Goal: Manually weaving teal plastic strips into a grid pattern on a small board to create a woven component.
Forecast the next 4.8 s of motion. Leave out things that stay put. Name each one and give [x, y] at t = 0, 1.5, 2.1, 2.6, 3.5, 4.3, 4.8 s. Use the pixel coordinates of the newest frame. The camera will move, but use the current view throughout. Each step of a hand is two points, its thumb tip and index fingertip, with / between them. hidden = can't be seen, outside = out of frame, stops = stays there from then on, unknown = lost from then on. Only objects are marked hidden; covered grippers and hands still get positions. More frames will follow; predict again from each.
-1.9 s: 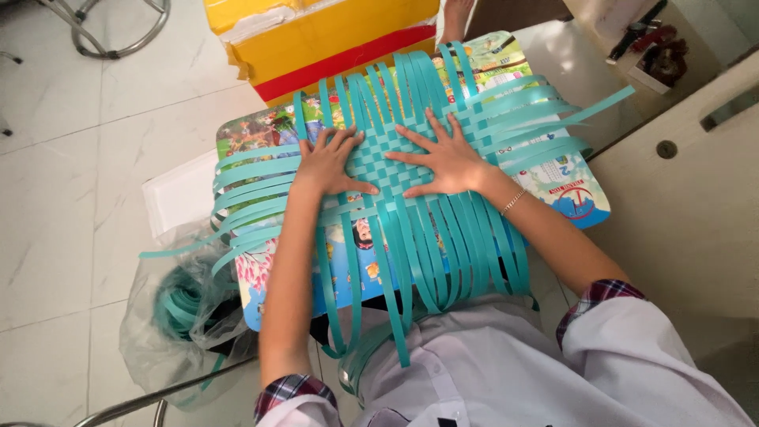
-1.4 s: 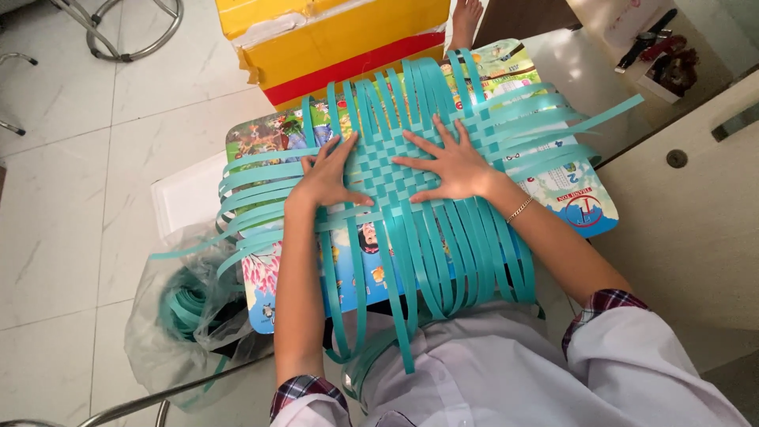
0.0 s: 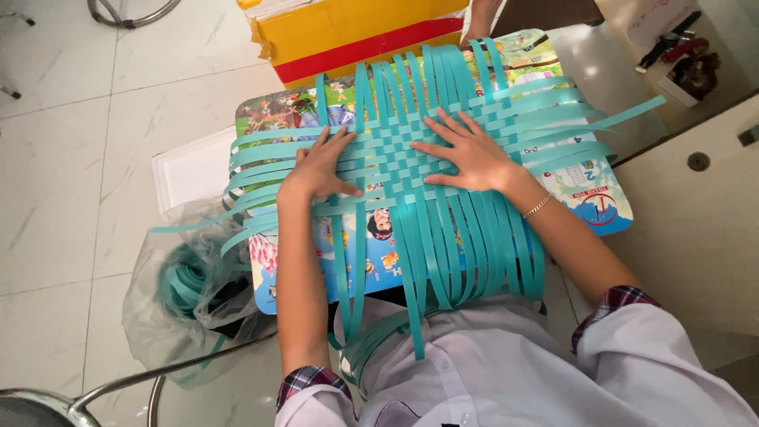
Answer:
teal plastic strip: [359, 193] [361, 194] [374, 188] stops
left hand: [362, 198]/[356, 135] [372, 238]/[354, 226] [388, 232]/[374, 220] [390, 230]/[375, 214] [393, 233]/[389, 211] [391, 231]/[386, 220] [391, 230]/[385, 219]
right hand: [425, 183]/[414, 148] [398, 206]/[382, 164] [398, 205]/[382, 164] [390, 203]/[375, 174] [377, 113]/[360, 116] [378, 114]/[367, 128] [371, 143]/[358, 157]

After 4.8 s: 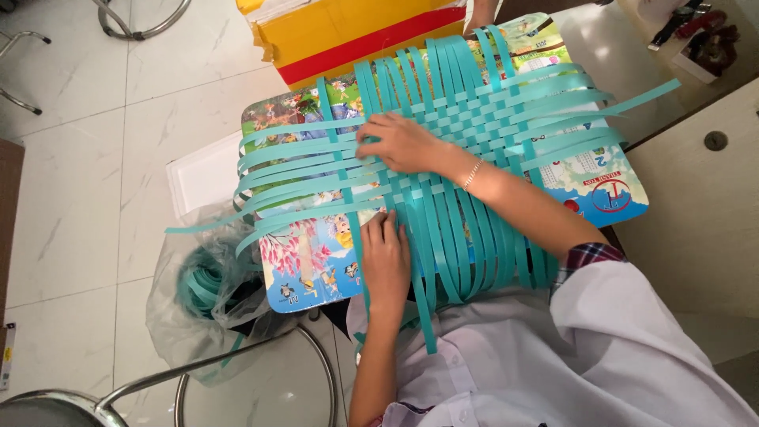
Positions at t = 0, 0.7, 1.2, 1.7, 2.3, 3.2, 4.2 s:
teal plastic strip: [347, 195] [359, 191] [367, 193] [374, 191] stops
left hand: [400, 227]/[393, 216] [368, 231]/[360, 216] [375, 233]/[372, 211] [381, 236]/[380, 209] [384, 232]/[380, 211] [374, 217]/[367, 208] [373, 201]/[360, 149]
right hand: [376, 140]/[364, 155] [373, 115]/[341, 111] [368, 117]/[349, 114] [369, 111]/[352, 116] [368, 110]/[352, 114] [371, 110]/[346, 117] [364, 115]/[346, 101]

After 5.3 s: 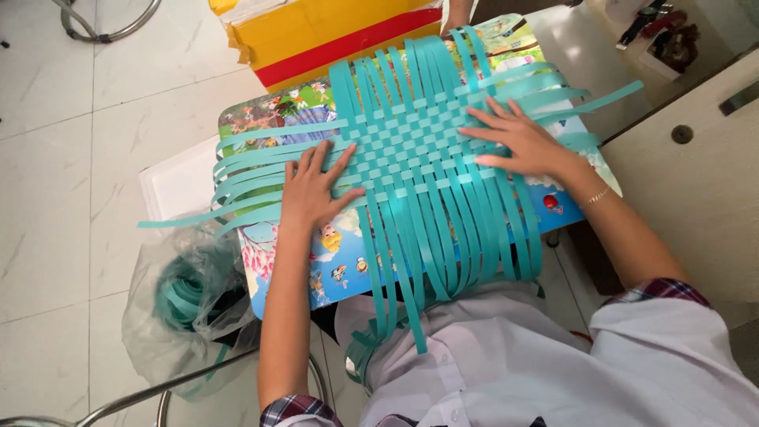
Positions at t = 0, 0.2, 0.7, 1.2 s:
left hand: [363, 192]/[355, 148] [377, 201]/[368, 139] [355, 202]/[342, 149] [353, 197]/[343, 150]
right hand: [474, 164]/[459, 132] [482, 168]/[466, 131] [485, 156]/[471, 117] [488, 139]/[474, 110]

